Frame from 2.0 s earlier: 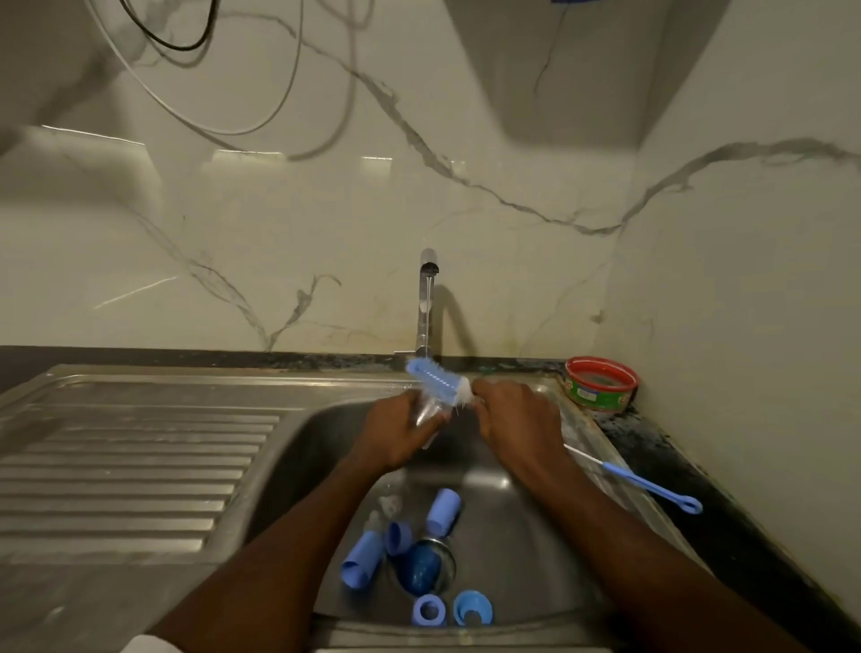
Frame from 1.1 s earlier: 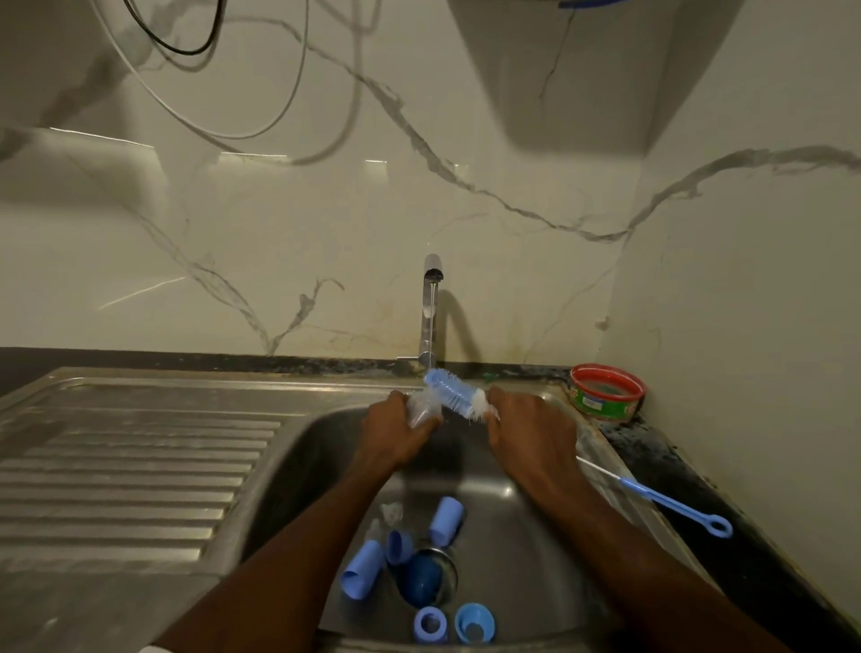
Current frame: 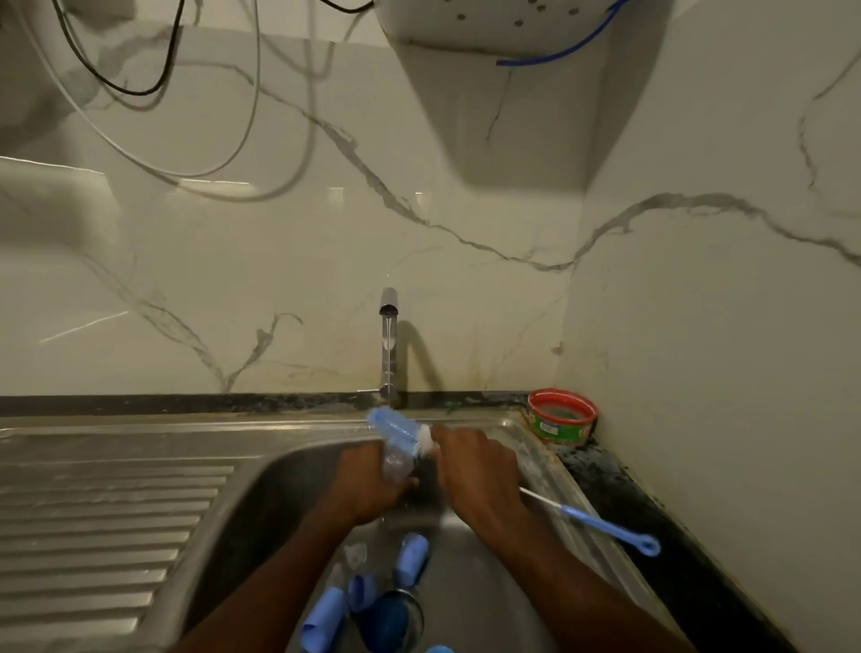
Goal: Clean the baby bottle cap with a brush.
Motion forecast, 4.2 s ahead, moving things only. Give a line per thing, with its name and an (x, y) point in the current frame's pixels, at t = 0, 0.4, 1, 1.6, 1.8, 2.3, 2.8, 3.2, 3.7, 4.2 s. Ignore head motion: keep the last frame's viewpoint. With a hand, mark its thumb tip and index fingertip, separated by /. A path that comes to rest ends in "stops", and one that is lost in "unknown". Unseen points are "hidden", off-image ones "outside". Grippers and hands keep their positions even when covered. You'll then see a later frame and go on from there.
clear plastic baby bottle: (397, 462) (382, 446) (401, 466) (405, 447) (386, 451) (397, 455) (405, 458) (394, 447) (392, 449) (407, 444)
blue long-handled bottle brush: (414, 436) (423, 433) (418, 440) (419, 419) (416, 435) (434, 430) (430, 429) (422, 439) (420, 441) (437, 443)
left hand: (414, 478)/(396, 450) (400, 459)/(381, 440) (407, 475)/(394, 439) (406, 466)/(395, 417) (396, 461)/(382, 415) (406, 472)/(397, 432) (418, 474)/(400, 436) (410, 466)/(383, 431) (409, 461)/(377, 426) (424, 458)/(389, 421)
right hand: (438, 449)/(438, 433) (445, 443)/(443, 426) (441, 457)/(443, 439) (437, 438)/(442, 424) (431, 446)/(436, 432) (438, 433)/(452, 426) (436, 433)/(453, 423) (432, 444)/(444, 440) (433, 453)/(431, 467) (432, 443)/(422, 450)

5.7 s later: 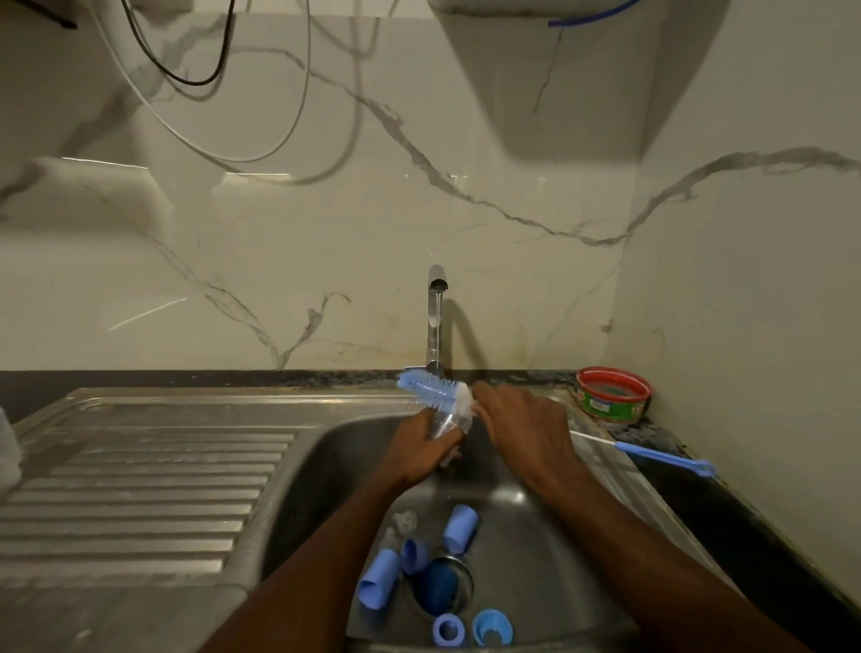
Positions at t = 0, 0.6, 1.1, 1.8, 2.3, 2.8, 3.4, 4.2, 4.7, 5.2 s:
clear plastic baby bottle: (449, 428) (439, 419) (455, 425) (454, 430) (455, 435) (461, 442) (454, 427) (445, 421) (442, 439) (431, 423)
blue long-handled bottle brush: (453, 397) (462, 396) (480, 387) (478, 390) (460, 396) (465, 402) (478, 397) (484, 408) (500, 436) (504, 429)
left hand: (458, 427)/(451, 419) (453, 429)/(441, 404) (473, 443)/(456, 398) (461, 424)/(456, 422) (464, 426)/(460, 422) (471, 456)/(458, 418) (465, 429)/(452, 414) (460, 431)/(446, 405) (421, 432)/(453, 401) (440, 444)/(423, 408)
right hand: (475, 408)/(475, 395) (481, 406)/(483, 393) (495, 397)/(504, 390) (497, 402)/(501, 396) (482, 407)/(481, 399) (478, 409)/(484, 393) (492, 409)/(498, 401) (503, 418)/(504, 404) (524, 436)/(524, 421) (522, 429)/(525, 420)

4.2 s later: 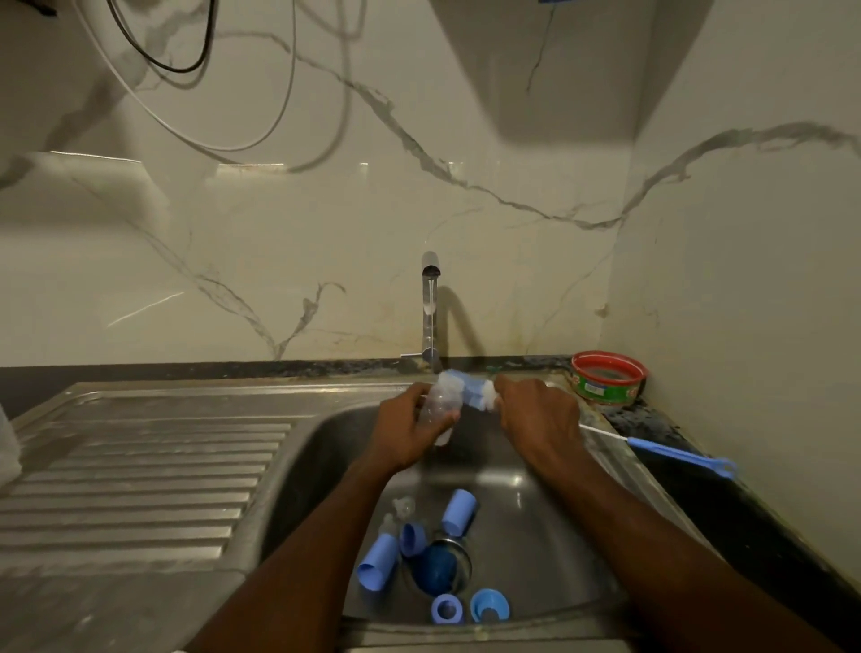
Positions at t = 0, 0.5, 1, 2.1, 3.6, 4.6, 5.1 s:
clear plastic baby bottle: (441, 407) (439, 425) (428, 409) (450, 370) (457, 379) (451, 377) (445, 385)
blue long-handled bottle brush: (480, 393) (496, 421) (500, 414) (488, 388) (495, 402) (491, 398) (479, 395)
left hand: (456, 416)/(443, 391) (418, 418)/(450, 387) (437, 429)/(420, 395) (428, 380)/(408, 352) (444, 373)/(445, 366) (441, 364)/(432, 351) (429, 362)/(422, 357)
right hand: (499, 403)/(500, 390) (520, 420)/(520, 406) (518, 414)/(521, 405) (500, 394)/(504, 380) (494, 402)/(502, 394) (490, 403)/(500, 397) (489, 394)/(496, 396)

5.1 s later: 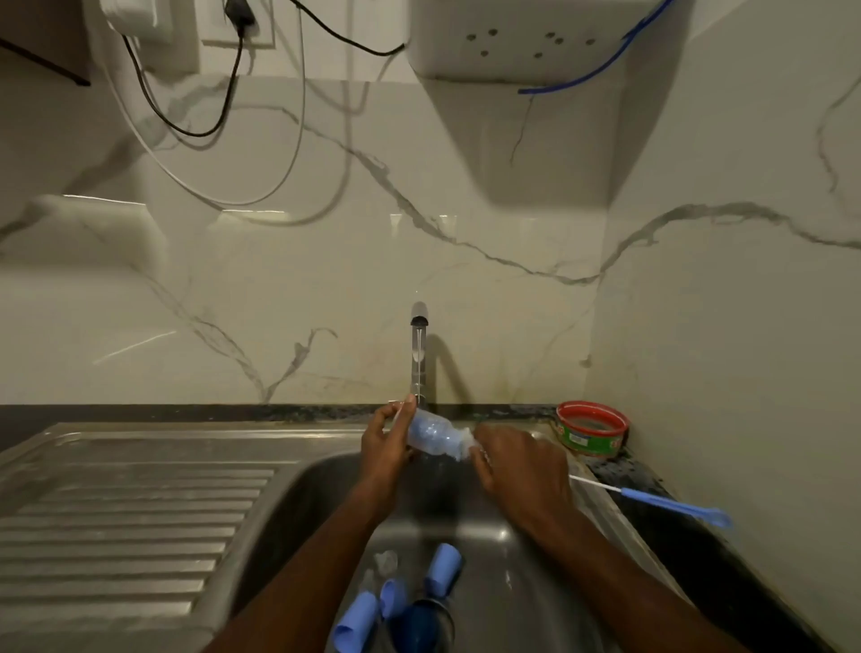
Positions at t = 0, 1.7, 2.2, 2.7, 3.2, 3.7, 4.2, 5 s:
clear plastic baby bottle: (430, 432) (413, 434) (417, 428) (421, 422) (439, 432) (428, 434) (429, 427) (423, 412)
right hand: (473, 443)/(480, 444) (473, 460)/(485, 451) (467, 448)/(482, 451) (480, 449)/(493, 448) (476, 453)/(484, 447) (479, 453)/(494, 445) (471, 452)/(481, 442) (478, 446)/(493, 440)

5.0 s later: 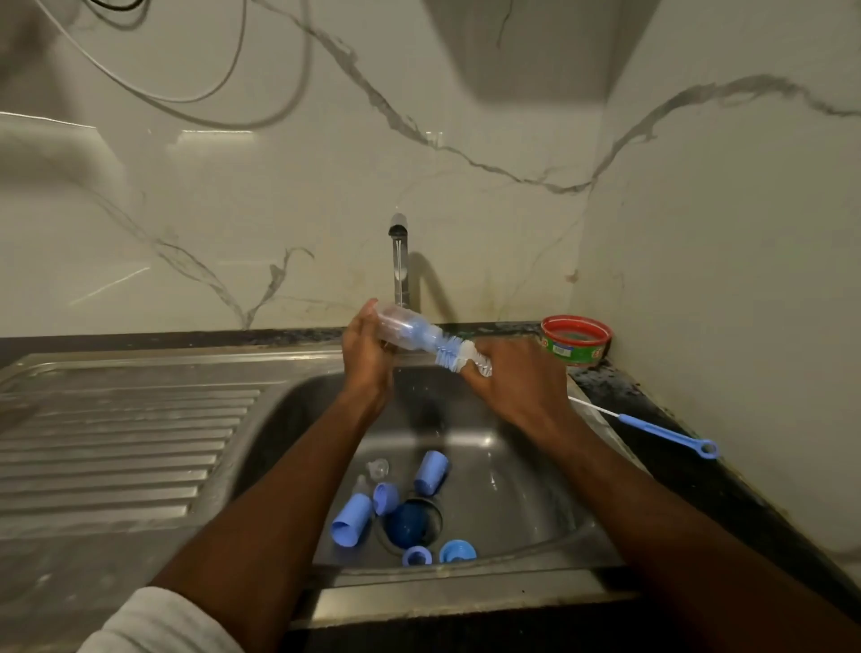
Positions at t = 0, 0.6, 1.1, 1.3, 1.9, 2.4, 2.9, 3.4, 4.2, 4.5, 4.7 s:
clear plastic baby bottle: (406, 329) (426, 348) (422, 351) (422, 347) (422, 347) (424, 347) (433, 343) (424, 344) (416, 342) stops
left hand: (376, 312)/(383, 306) (403, 321)/(400, 316) (412, 316)/(412, 322) (414, 317)/(407, 307) (403, 320)/(418, 320) (398, 321)/(417, 320) (413, 321)/(426, 331) (400, 326)/(416, 324) (407, 315)/(415, 331) (402, 317)/(418, 324) (411, 316)/(419, 332)
right hand: (462, 357)/(477, 352) (466, 365)/(470, 355) (466, 364)/(468, 350) (456, 360)/(460, 359) (466, 359)/(473, 359) (464, 364)/(473, 373) (472, 360)/(476, 369) (456, 362)/(467, 374) (460, 351)/(464, 345) (461, 360)/(470, 366) (460, 351)/(467, 343)

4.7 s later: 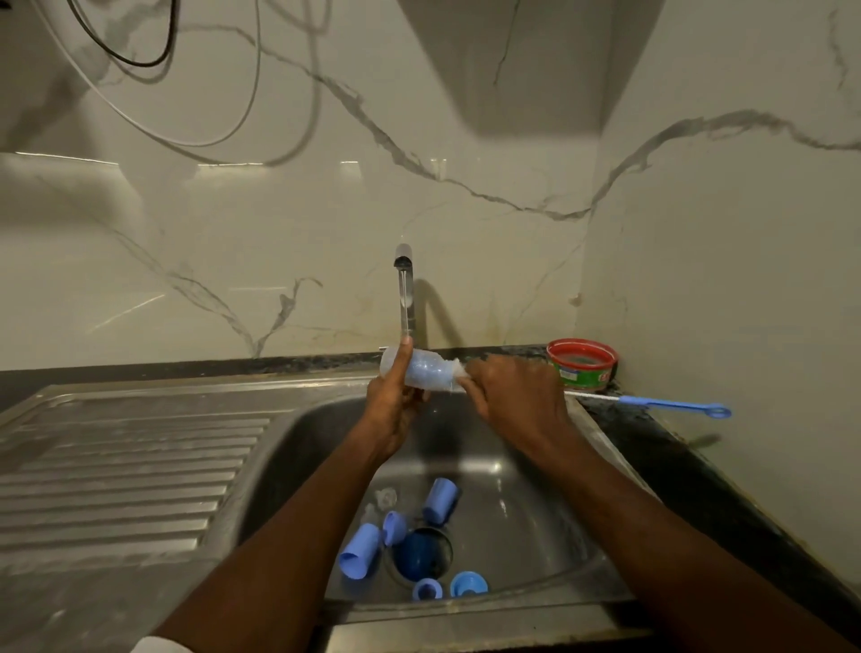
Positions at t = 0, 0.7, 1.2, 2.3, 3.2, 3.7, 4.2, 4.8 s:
clear plastic baby bottle: (421, 369) (418, 372) (409, 361) (427, 367) (430, 386) (406, 393) (410, 440) (409, 423)
blue long-handled bottle brush: (456, 374) (453, 388) (456, 380) (462, 393) (470, 413) (474, 424) (485, 442) (465, 454)
left hand: (416, 344)/(424, 359) (415, 355)/(413, 360) (405, 341)/(406, 359) (411, 354)/(414, 352) (438, 373)/(433, 369) (417, 393)/(396, 371) (414, 439)/(400, 394) (418, 422)/(397, 405)
right hand: (465, 377)/(472, 369) (453, 389)/(458, 376) (460, 378)/(471, 369) (456, 389)/(467, 399) unknown

